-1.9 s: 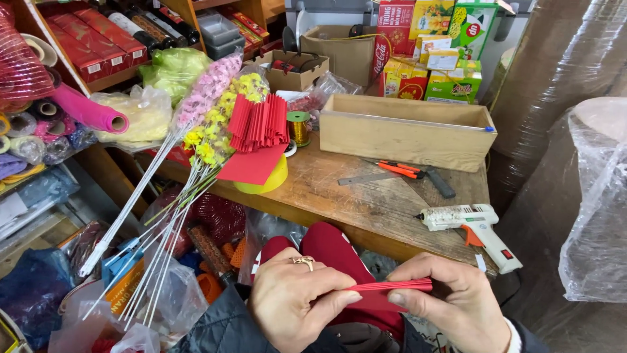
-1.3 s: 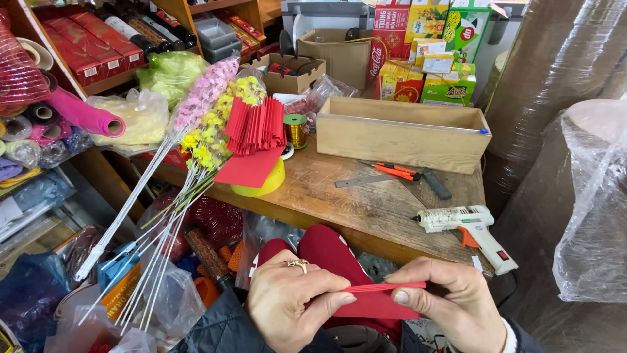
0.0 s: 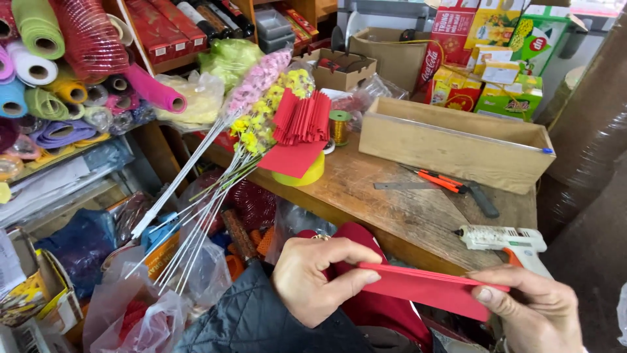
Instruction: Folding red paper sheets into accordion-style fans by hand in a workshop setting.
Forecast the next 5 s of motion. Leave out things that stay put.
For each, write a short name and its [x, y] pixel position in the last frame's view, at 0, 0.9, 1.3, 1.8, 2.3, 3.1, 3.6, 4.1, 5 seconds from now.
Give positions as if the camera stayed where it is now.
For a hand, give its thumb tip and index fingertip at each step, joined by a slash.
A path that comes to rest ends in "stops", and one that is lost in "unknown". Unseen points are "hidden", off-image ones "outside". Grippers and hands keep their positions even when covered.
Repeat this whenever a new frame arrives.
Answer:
red paper strip folded into pleats: [431, 290] [408, 300] [409, 299] [398, 313] [376, 283] [385, 272] [409, 299] [355, 207] [394, 257]
left hand: [377, 270]/[377, 261] [410, 262]/[407, 254] [407, 259]/[404, 255] [407, 247]/[401, 257] [377, 214]/[374, 223] [346, 215]/[347, 209] [405, 322]/[392, 246] [351, 232]/[355, 219] [372, 266]/[367, 251]
right hand: [475, 294]/[477, 275] [417, 278]/[400, 264] [415, 274]/[403, 264] [397, 283]/[386, 274] [390, 326]/[391, 321] [423, 306]/[419, 300] [433, 293]/[430, 290] [409, 286]/[404, 243] [420, 273]/[412, 264]

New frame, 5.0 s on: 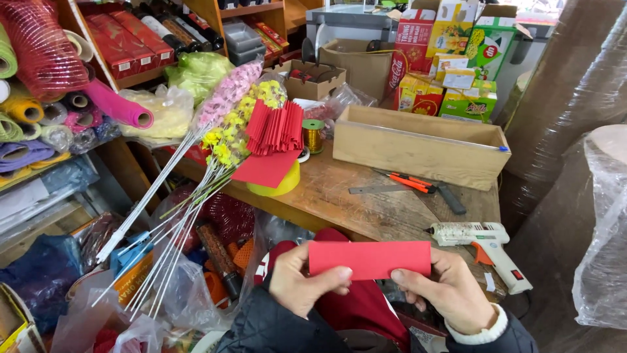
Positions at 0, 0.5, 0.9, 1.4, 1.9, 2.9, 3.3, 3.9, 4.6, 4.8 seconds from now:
red paper strip folded into pleats: [369, 260] [370, 266] [371, 291] [373, 304] [376, 311] [367, 300] [367, 301] [364, 311] [354, 294] [352, 290]
left hand: [349, 270]/[343, 256] [351, 271]/[354, 267] [347, 286]/[346, 279] [356, 306]/[358, 301] [364, 332]/[368, 310] [361, 277]/[345, 263] [366, 271]/[351, 265] [370, 271]/[356, 268] [353, 246]/[342, 243] [349, 244]/[338, 239]
right hand: [394, 273]/[387, 265] [404, 273]/[400, 269] [428, 288]/[413, 291] [407, 309]/[393, 283] [394, 305]/[382, 292] [369, 296]/[363, 291] [373, 298]/[367, 294] [366, 309]/[388, 317] [383, 345]/[394, 345] [389, 343]/[390, 349]

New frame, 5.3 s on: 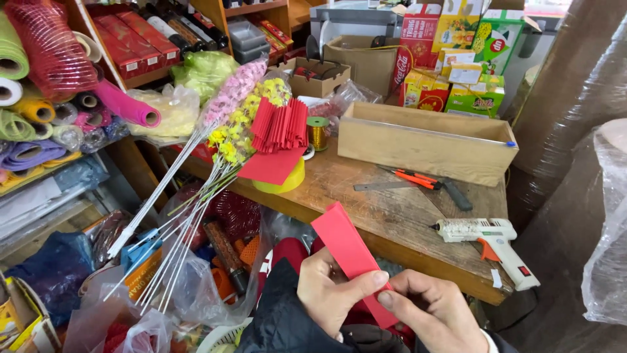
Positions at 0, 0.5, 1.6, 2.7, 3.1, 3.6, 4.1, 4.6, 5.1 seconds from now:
red paper strip folded into pleats: [355, 261] [360, 278] [384, 302] [375, 273] [375, 292] [383, 315] [359, 275] [359, 269] [367, 279]
left hand: [384, 274]/[373, 273] [334, 229]/[323, 221] [345, 316]/[356, 292] [357, 275]/[359, 267] [349, 293]/[351, 291] [358, 317]/[373, 320] [374, 306]/[352, 245] [372, 266]/[372, 261] [339, 240]/[348, 243]
right hand: [383, 297]/[384, 304] [393, 311]/[393, 317] [409, 282]/[409, 285] [414, 278]/[404, 265] [432, 297]/[417, 297] [393, 323]/[380, 312] [383, 293]/[378, 284] [382, 291]/[376, 287] [387, 293]/[380, 291]

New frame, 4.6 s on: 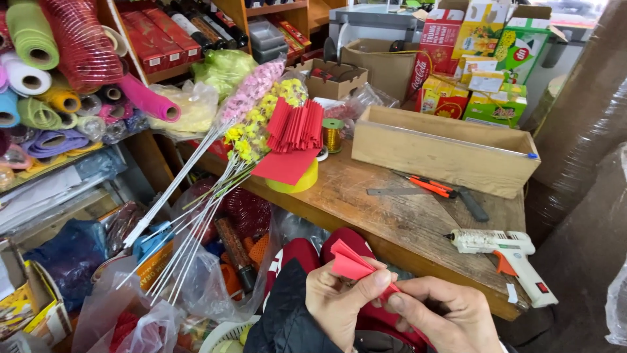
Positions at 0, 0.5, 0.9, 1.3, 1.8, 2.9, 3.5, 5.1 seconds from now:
red paper strip folded into pleats: [372, 277] [379, 288] [365, 292] [366, 282] [371, 279] [357, 286] [376, 286] [336, 222]
left hand: [387, 274]/[386, 269] [354, 245]/[362, 250] [343, 234]/[353, 244] [356, 233]/[362, 238] [382, 267]/[371, 286] [383, 284]/[376, 279] [350, 272]/[363, 270] [300, 235]/[296, 222]
right hand: [394, 301]/[388, 296] [399, 303]/[392, 300] [394, 332]/[388, 338] [395, 332]/[385, 334] [377, 307]/[384, 329] [407, 297]/[401, 287] [414, 292]/[410, 290] [348, 232]/[347, 237]

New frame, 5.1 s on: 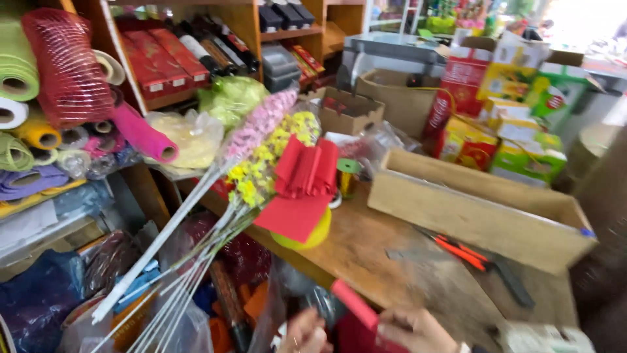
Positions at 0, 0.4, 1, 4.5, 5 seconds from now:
red paper strip folded into pleats: [361, 310] [353, 169] [322, 141] [463, 260] [459, 275]
stack of pleated red papers: [306, 168] [306, 168] [307, 157] [400, 241] [400, 241]
flat red paper sheet: [293, 216] [293, 216] [293, 216] [319, 298] [340, 313]
right hand: [377, 328]/[375, 332] [357, 179]/[357, 182] [312, 150]/[325, 154] [365, 334]/[350, 325] [457, 269]/[475, 252]

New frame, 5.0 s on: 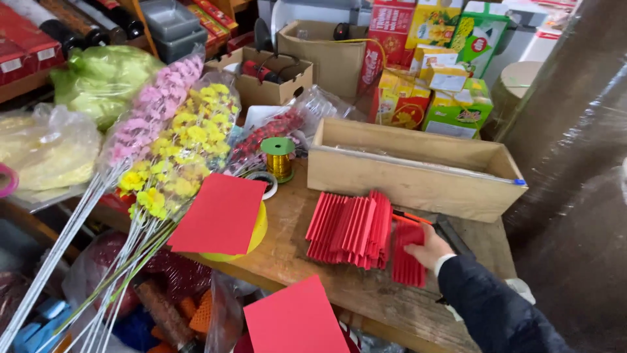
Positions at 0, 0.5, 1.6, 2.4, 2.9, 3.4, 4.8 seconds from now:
red paper strip folded into pleats: [409, 253] [330, 219] [350, 229] hidden hidden hidden hidden
stack of pleated red papers: [350, 229] [300, 213] [295, 211] [303, 212] [294, 214] stops
flat red paper sheet: [292, 331] [316, 337] [399, 293] [356, 269] [361, 267] [362, 266] [357, 253]
right hand: [405, 247]/[420, 225] [327, 203]/[335, 187] outside/[414, 327] [346, 295]/[355, 295] [361, 319]/[358, 300] [373, 317]/[369, 304] [354, 307]/[358, 281]

